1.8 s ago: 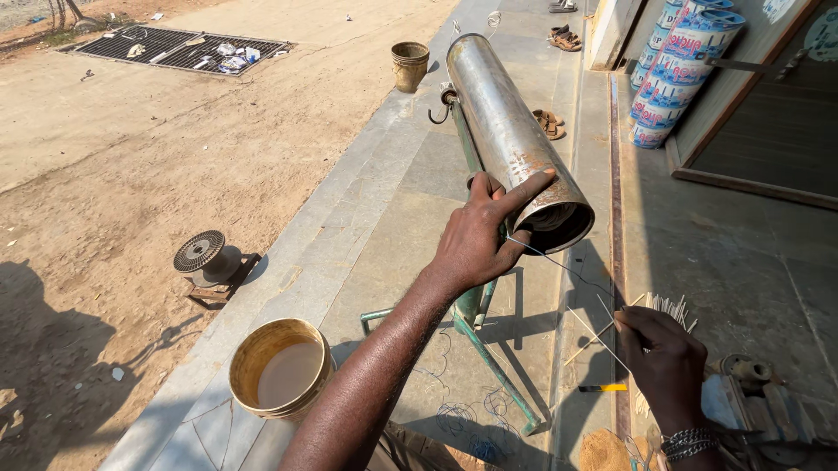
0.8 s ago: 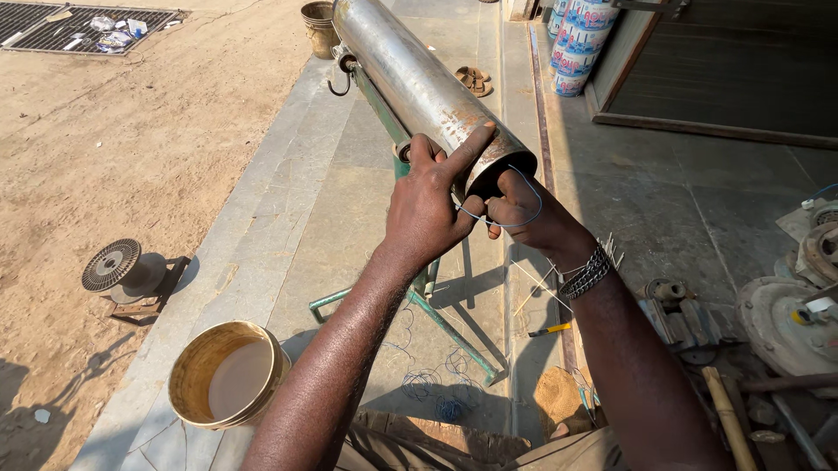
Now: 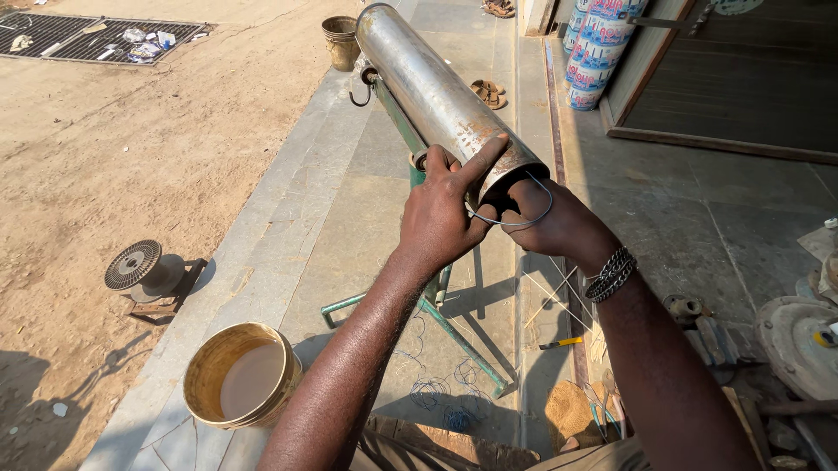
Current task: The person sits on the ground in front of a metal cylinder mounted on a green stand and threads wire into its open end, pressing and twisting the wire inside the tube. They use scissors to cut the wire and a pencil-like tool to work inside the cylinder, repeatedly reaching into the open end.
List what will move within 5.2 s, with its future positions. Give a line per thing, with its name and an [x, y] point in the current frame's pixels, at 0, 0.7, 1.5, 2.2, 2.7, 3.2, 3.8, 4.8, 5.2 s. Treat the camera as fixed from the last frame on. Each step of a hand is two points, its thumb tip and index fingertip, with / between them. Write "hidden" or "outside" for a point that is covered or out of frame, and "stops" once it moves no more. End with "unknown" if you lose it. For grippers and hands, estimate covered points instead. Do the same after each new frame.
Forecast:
thin blue wire: [526, 225] [504, 215] [509, 207] [489, 293] [506, 209] [481, 181] [478, 203] [483, 191] [476, 194]
left hand: [483, 212]/[501, 135] [481, 211]/[491, 137] [484, 214]/[495, 135] [489, 233]/[452, 150] [459, 220]/[464, 152] [468, 213]/[473, 144] [467, 210]/[477, 142] [475, 207]/[480, 137] [466, 206]/[474, 138]
right hand: [496, 211]/[492, 198] [479, 217]/[481, 203] [522, 215]/[529, 200] [528, 350]/[520, 364] [546, 244]/[560, 235] [498, 223]/[493, 192] [480, 219]/[474, 211] [481, 216]/[481, 207] [471, 227]/[468, 209]

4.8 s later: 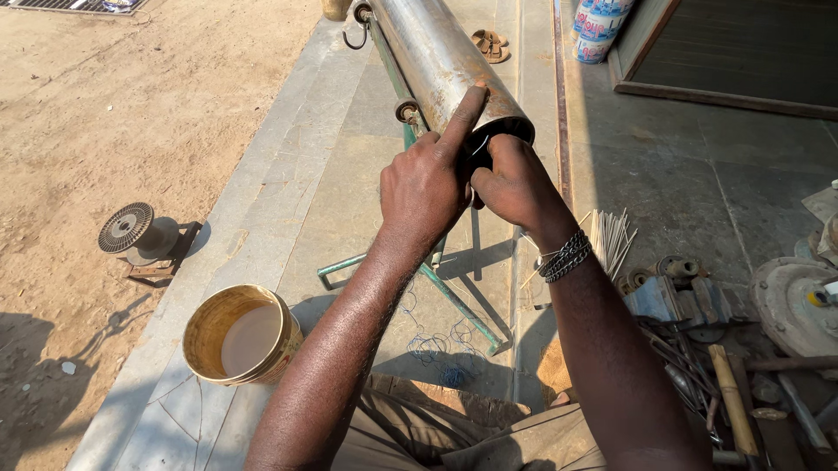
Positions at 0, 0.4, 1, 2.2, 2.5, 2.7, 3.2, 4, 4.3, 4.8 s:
steel cylinder with rusty open end: [445, 60] [435, 55] [433, 46] [432, 49] [424, 51] [424, 51] [424, 51] [413, 39] stops
thin blue wire: [479, 147] [471, 149] hidden hidden hidden [407, 166] [429, 184] hidden hidden hidden
left hand: [471, 163]/[476, 85] [460, 163]/[470, 86] [460, 161]/[468, 88] [434, 172]/[431, 105] [404, 164]/[390, 173] [407, 179]/[396, 171] [408, 188]/[398, 181] [407, 177]/[392, 175] [399, 180]/[386, 177] [401, 184]/[387, 173]
right hand: [477, 174]/[477, 164] [466, 185]/[463, 166] [469, 179]/[472, 171] [456, 177]/[463, 175] [433, 184]/[439, 181] [431, 190]/[430, 180] [434, 208]/[428, 198] [395, 155]/[384, 151] [386, 164]/[379, 157] [386, 161]/[382, 150]

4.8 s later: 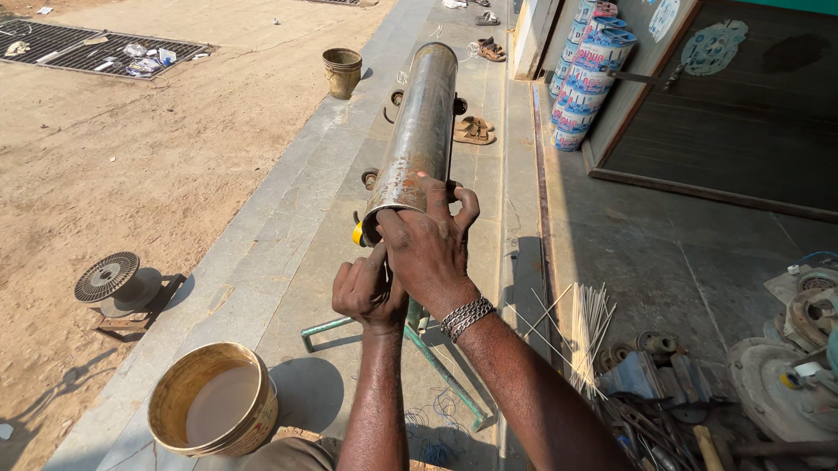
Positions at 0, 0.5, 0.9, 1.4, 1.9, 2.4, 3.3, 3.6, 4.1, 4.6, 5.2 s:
steel cylinder with rusty open end: [420, 131] [419, 138] [423, 135] [428, 137] [432, 139] [432, 137] [432, 143] [425, 139] [420, 134] [419, 133] [430, 168]
thin blue wire: hidden hidden [425, 235] [446, 238] [473, 258] [471, 297] [443, 292] [432, 264] hidden hidden hidden
left hand: [397, 251]/[385, 240] [405, 249]/[399, 236] [407, 249]/[408, 232] [443, 254]/[433, 259] [483, 304]/[483, 316] [498, 350]/[478, 377] [457, 338]/[435, 360] [436, 286]/[428, 269] [434, 252]/[432, 239] [426, 239]/[419, 236] [429, 242]/[419, 232]
right hand: [385, 229]/[383, 219] [421, 247]/[414, 232] [436, 232]/[422, 226] [452, 241]/[451, 240] [486, 222]/[479, 221] [489, 226]/[482, 231] [463, 243]/[464, 246] [441, 244]/[446, 248] [459, 241]/[438, 239] [430, 226]/[423, 222] [451, 228]/[447, 234]

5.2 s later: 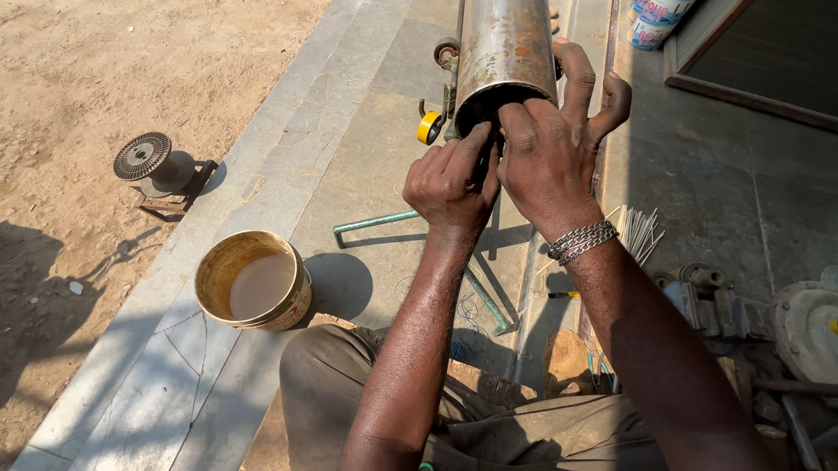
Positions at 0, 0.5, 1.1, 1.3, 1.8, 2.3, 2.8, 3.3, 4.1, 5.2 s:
steel cylinder with rusty open end: [505, 42] [525, 62] [563, 74] [571, 78] [573, 90] [577, 91] [558, 72] [567, 84] [568, 86] [536, 35]
thin blue wire: hidden [509, 154] [540, 180] [548, 185] [550, 180] [558, 184] [536, 161] [549, 170] [555, 186] [555, 186]
left hand: [492, 138]/[483, 125] [512, 149]/[503, 125] [546, 201]/[535, 220] [551, 202]/[539, 218] [548, 205]/[539, 212] [553, 205]/[559, 194] [528, 175]/[534, 163] [548, 200]/[553, 179] [474, 159]/[468, 128] [552, 109]/[555, 94]
right hand: [520, 125]/[513, 131] [530, 140]/[526, 135] [584, 134]/[578, 132] [596, 137]/[592, 147] [600, 139]/[598, 137] [596, 123]/[594, 123] [586, 138]/[589, 126] [580, 121]/[590, 121] [599, 187]/[600, 180] [484, 438]/[478, 430]

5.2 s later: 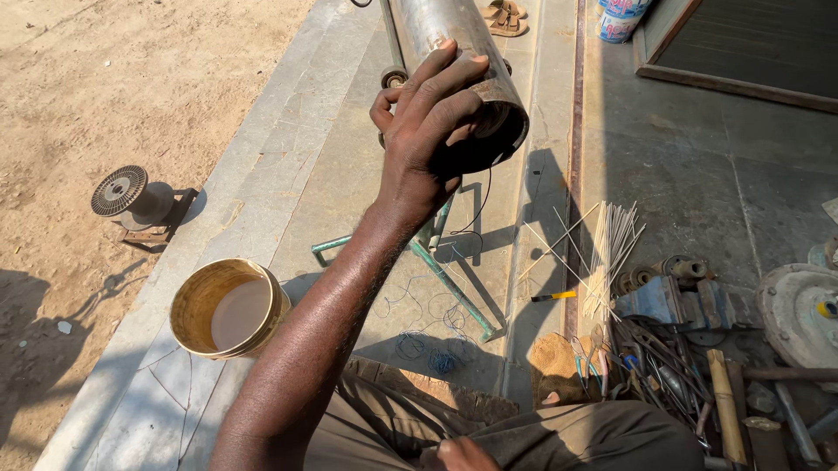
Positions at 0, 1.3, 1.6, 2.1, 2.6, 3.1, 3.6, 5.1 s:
steel cylinder with rusty open end: [452, 52] [447, 84] [444, 76] [441, 70] [436, 55] [439, 49] [444, 45] [436, 19]
thin blue wire: [484, 199] hidden hidden [454, 190] hidden hidden hidden [464, 162]
green-handled scissors: hidden [464, 244] [463, 222] [454, 219] [491, 253] [468, 223] [466, 204] hidden
left hand: [482, 123]/[481, 109] [436, 154]/[434, 131] [427, 154]/[432, 134] [419, 154]/[425, 137] [460, 196]/[435, 163] [425, 161]/[410, 163] [428, 161]/[415, 162] [452, 162]/[473, 70]
right hand: [460, 457]/[454, 449] [467, 303]/[437, 279] [460, 279]/[434, 259] [446, 258]/[430, 248] [491, 324]/[470, 288] [482, 279]/[457, 260] [470, 251]/[450, 240] [425, 362]/[412, 359]

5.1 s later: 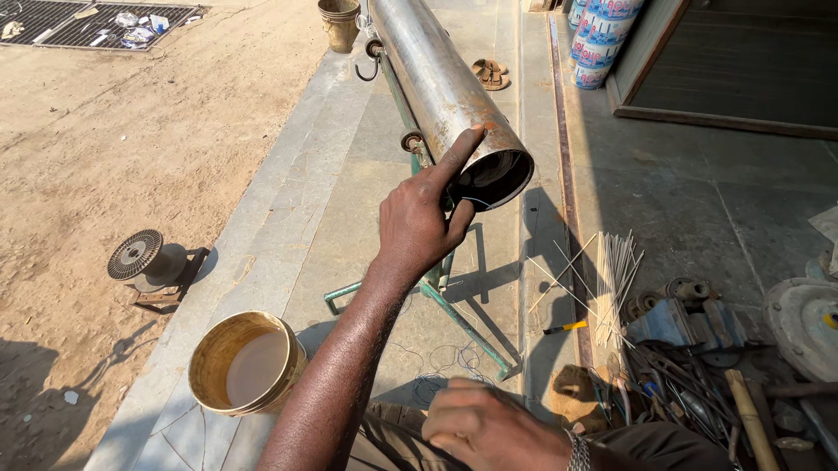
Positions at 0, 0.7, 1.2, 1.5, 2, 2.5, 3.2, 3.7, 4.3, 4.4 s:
steel cylinder with rusty open end: [443, 89] [452, 88] [466, 112] [466, 112] [505, 138] [470, 125] [449, 97] [453, 103] [459, 106] [461, 105]
thin blue wire: [477, 203] [498, 192] [499, 302] [506, 318] [545, 202] [546, 159] [479, 178] [486, 172] [495, 163] hidden
left hand: [463, 204]/[477, 126] [491, 197]/[497, 120] [489, 301]/[479, 238] [503, 319]/[499, 250] [496, 183]/[490, 126] [469, 191]/[490, 119] [465, 188]/[495, 117] [467, 186]/[503, 113] [477, 183]/[507, 114] [481, 180]/[508, 113]
right hand: [453, 393]/[440, 390] [510, 186]/[513, 177] [510, 312]/[500, 296] [513, 324]/[511, 316] [586, 257]/[603, 256] [544, 213]/[548, 191] [489, 202]/[483, 187] [496, 196]/[494, 185] stops

